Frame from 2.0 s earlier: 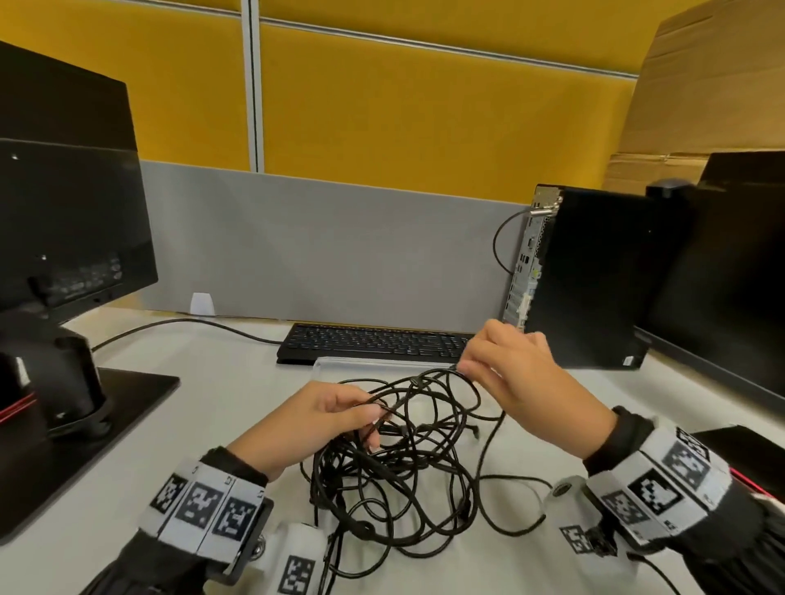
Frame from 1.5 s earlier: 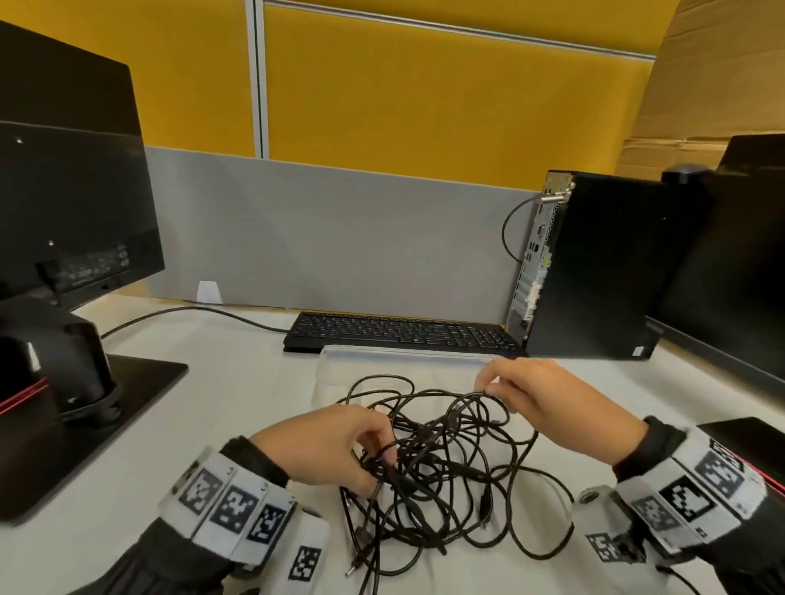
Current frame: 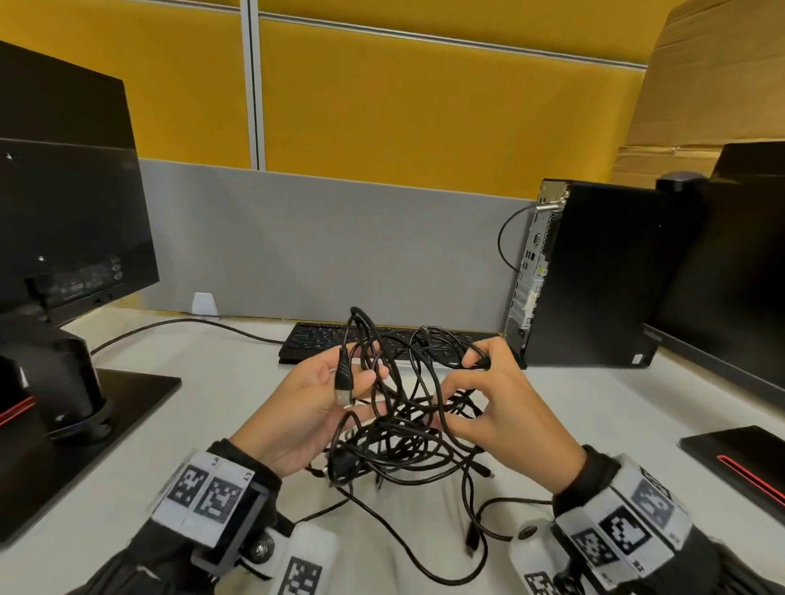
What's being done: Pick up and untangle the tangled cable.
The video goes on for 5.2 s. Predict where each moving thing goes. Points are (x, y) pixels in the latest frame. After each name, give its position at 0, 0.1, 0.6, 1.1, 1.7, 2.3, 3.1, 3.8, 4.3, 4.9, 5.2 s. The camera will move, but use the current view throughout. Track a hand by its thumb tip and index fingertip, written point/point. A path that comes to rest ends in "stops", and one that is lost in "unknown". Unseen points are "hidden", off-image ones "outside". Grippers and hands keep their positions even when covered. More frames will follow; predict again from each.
tangled black cable bundle: (402, 415) (403, 414) (406, 416) (420, 423) (421, 418) (431, 413) (457, 441) (473, 430) (457, 427) (431, 422) (422, 419)
left hand: (377, 373)/(388, 347) (379, 375)/(391, 345) (367, 365)/(378, 346) (348, 388)/(361, 332) (354, 360)/(336, 365) (367, 327)/(400, 310) (471, 337)/(501, 313) (446, 415)/(421, 414) (424, 378)/(441, 387) (401, 370)/(424, 396) (394, 390)/(417, 387)
right hand: (421, 424)/(432, 415) (425, 419)/(433, 413) (435, 404)/(441, 407) (465, 400)/(474, 408) (469, 394)/(482, 403) (478, 390)/(481, 375) (438, 406)/(452, 417) (492, 358)/(471, 380) (489, 344)/(483, 370) (480, 330)/(472, 358) (466, 328)/(452, 355)

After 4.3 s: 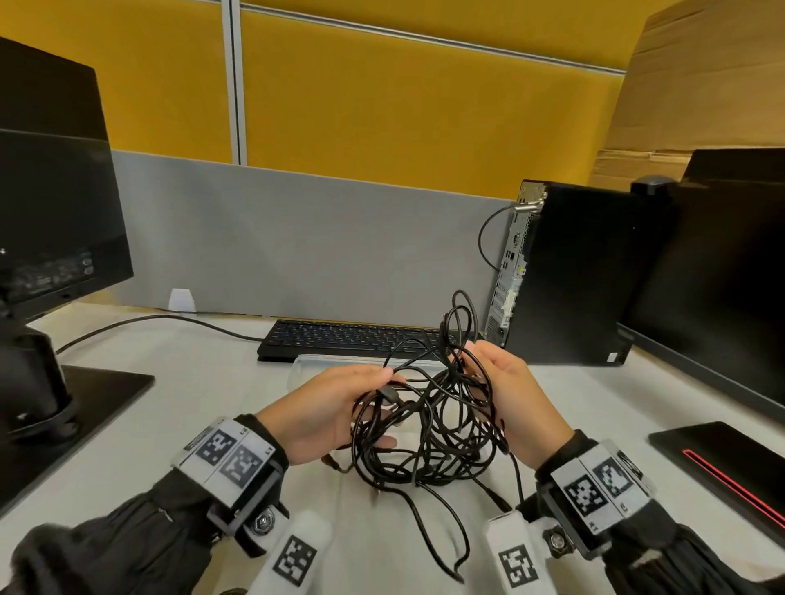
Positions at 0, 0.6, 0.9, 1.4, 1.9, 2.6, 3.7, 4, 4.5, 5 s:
tangled black cable bundle: (429, 423) (403, 419) (395, 416) (391, 417) (382, 419) (412, 428) (413, 451) (382, 453) (433, 457) (438, 451)
left hand: (397, 375)/(414, 384) (374, 367)/(398, 393) (367, 387)/(391, 384) (368, 382)/(376, 391) (350, 373)/(342, 382) (404, 352)/(391, 351) (405, 334)/(407, 336) (329, 303)/(346, 303) (386, 307)/(385, 308) (447, 394)/(429, 392)
right hand: (463, 341)/(457, 367) (454, 328)/(446, 356) (440, 326)/(426, 352) (455, 331)/(436, 349) (488, 336)/(470, 349) (481, 300)/(463, 319) (451, 288)/(429, 307) (466, 353)/(459, 342) (472, 305)/(477, 312) (666, 185)/(660, 205)

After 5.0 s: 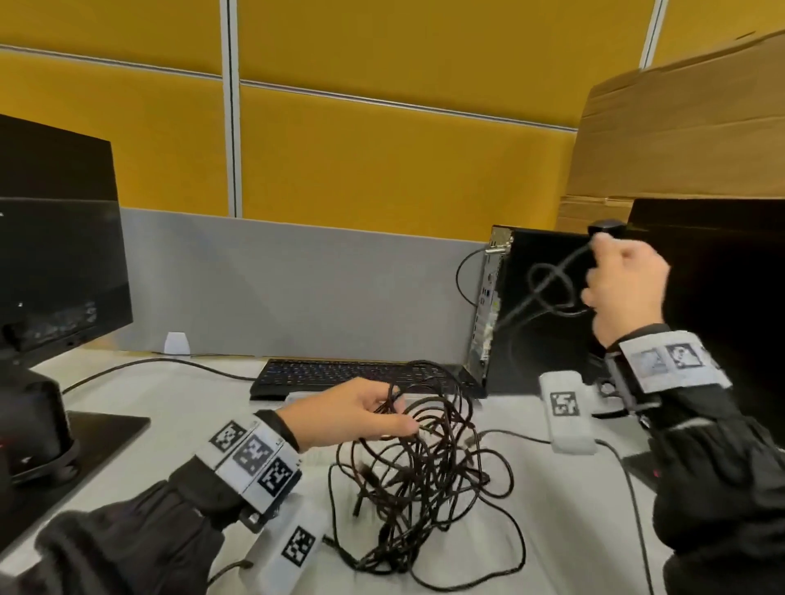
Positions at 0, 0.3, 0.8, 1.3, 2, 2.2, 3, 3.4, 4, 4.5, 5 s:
tangled black cable bundle: (417, 476) (400, 473) (363, 496) (376, 518) (358, 470) (355, 470) (359, 471) (362, 464) (362, 478) (355, 472) (349, 491)
single thin black cable: (552, 288) (553, 281) (555, 269) (557, 257) (561, 474) (569, 469) (620, 438) stops
left hand: (422, 422)/(406, 421) (406, 425)/(416, 407) (374, 440)/(379, 433) (390, 468)/(408, 457) (345, 394)/(350, 375) (336, 395)/(341, 376) (304, 385)/(330, 380) (264, 362)/(272, 385) (255, 359)/(252, 389) (277, 352)/(302, 362) (255, 335)/(255, 374)
right hand: (599, 235)/(595, 252) (472, 336)/(453, 302) (390, 445)/(374, 439) (563, 239)/(552, 252) (507, 433)/(505, 438) (524, 476)/(525, 477) (393, 395)/(390, 416) (479, 365)/(472, 381) (530, 350)/(520, 355) (409, 377)/(407, 353) (440, 287)/(428, 308)

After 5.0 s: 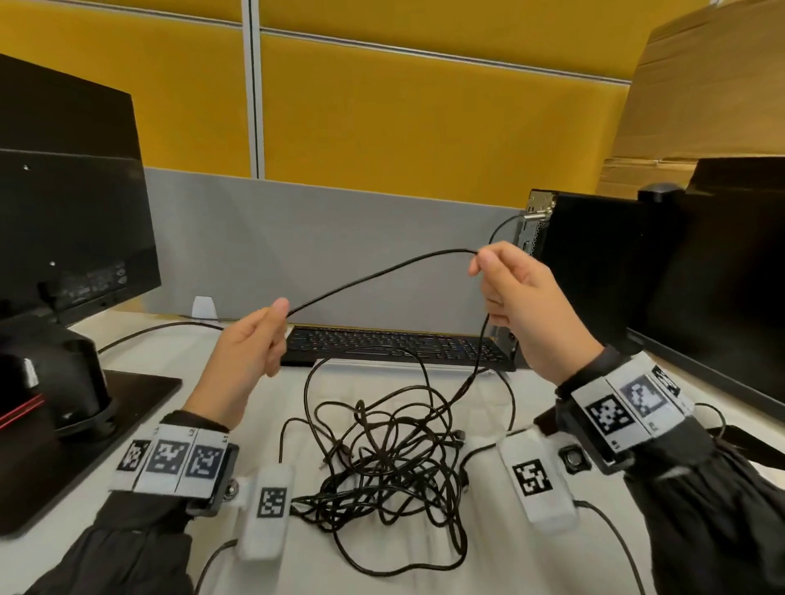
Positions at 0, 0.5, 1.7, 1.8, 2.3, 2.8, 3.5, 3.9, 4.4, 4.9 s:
tangled black cable bundle: (386, 460) (416, 471) (364, 425) (362, 424) (361, 430) (320, 412) (317, 414) (316, 418) (318, 416) (309, 410)
left hand: (288, 299)/(287, 339) (439, 441)/(442, 371) (331, 342)/(335, 350) (335, 344)/(337, 349) (336, 348)/(332, 347) (286, 328)/(265, 356) (290, 333)/(272, 356) (294, 334)/(272, 357) (296, 334)/(282, 354) (280, 329)/(269, 352)
right hand: (485, 251)/(472, 274) (608, 133)/(590, 152) (473, 385)/(483, 387) (436, 388)/(424, 372) (434, 356)/(426, 372) (620, 283)/(622, 284) (521, 266)/(535, 276) (428, 458)/(420, 426) (387, 477)/(371, 449) (462, 340)/(493, 357)

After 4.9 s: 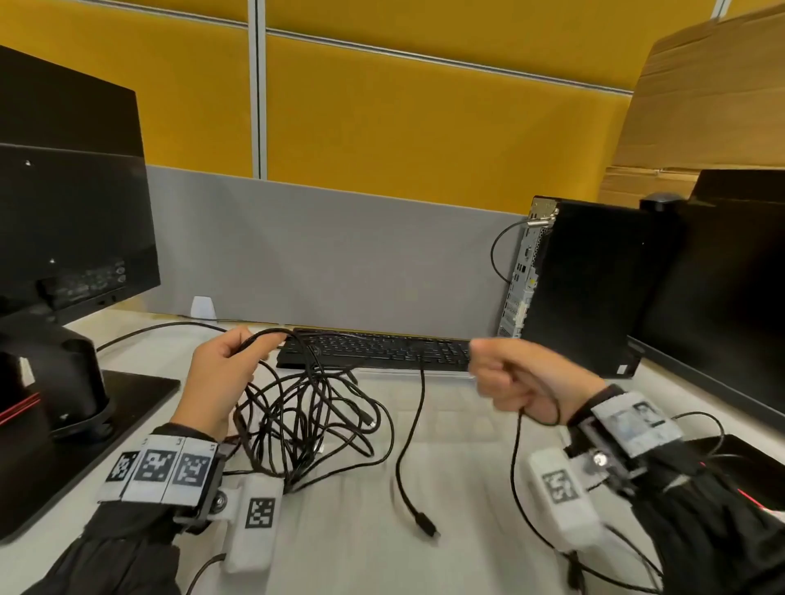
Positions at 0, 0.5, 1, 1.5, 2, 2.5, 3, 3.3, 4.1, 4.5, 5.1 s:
tangled black cable bundle: (313, 415) (329, 436) (332, 436) (333, 452) (342, 456) (305, 421) (307, 417) (300, 408) (315, 424) (333, 439) (370, 441)
left hand: (283, 332)/(271, 355) (317, 345)/(308, 369) (321, 346)/(301, 372) (344, 359)/(308, 377) (348, 361)/(333, 391) (284, 356)/(269, 363) (281, 355)/(260, 361) (266, 348)/(258, 334) (306, 360)/(271, 360) (309, 357)/(316, 341) (364, 426)/(366, 400)
right hand: (469, 346)/(500, 364) (697, 225)/(673, 223) (414, 372)/(397, 360) (362, 371)/(374, 384) (523, 272)/(517, 285) (546, 344)/(548, 342) (405, 479)/(397, 479) (383, 386)/(365, 389) (362, 404)/(334, 364) (361, 341)/(364, 347) (405, 309)/(406, 321)

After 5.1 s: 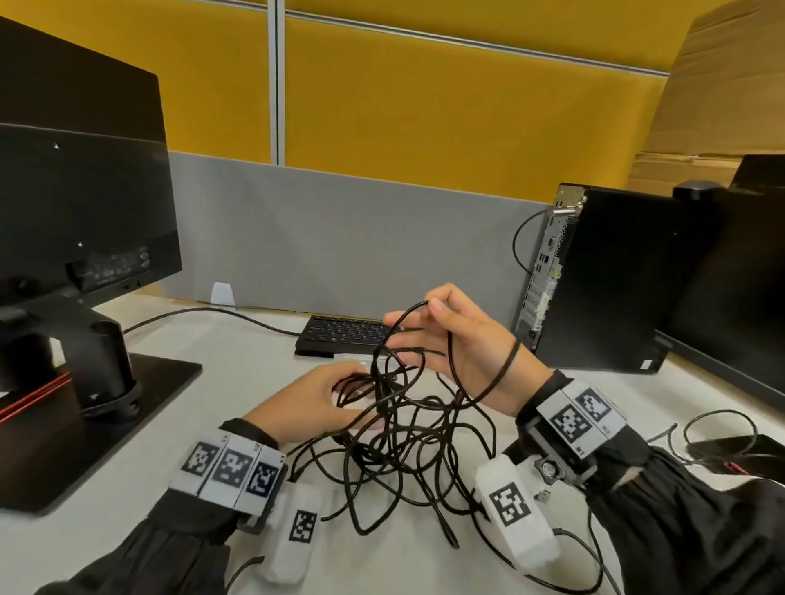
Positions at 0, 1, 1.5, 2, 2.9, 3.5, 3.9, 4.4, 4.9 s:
tangled black cable bundle: (392, 429) (381, 399) (387, 397) (382, 403) (383, 400) (395, 405) (380, 382) (326, 370) (342, 380)
left hand: (386, 414)/(387, 388) (372, 357)/(349, 351) (369, 343)/(349, 346) (363, 358)/(355, 351) (355, 352)/(343, 347) (346, 374)/(347, 347) (302, 314)/(316, 330) (244, 319)/(251, 327) (265, 324)/(272, 335)
right hand: (429, 297)/(431, 309) (405, 355)/(400, 361) (405, 375)/(407, 379) (377, 352)/(364, 320) (389, 379)/(400, 378) (417, 349)/(400, 361) (464, 320)/(465, 337) (645, 314)/(642, 328) (535, 565)/(485, 502)

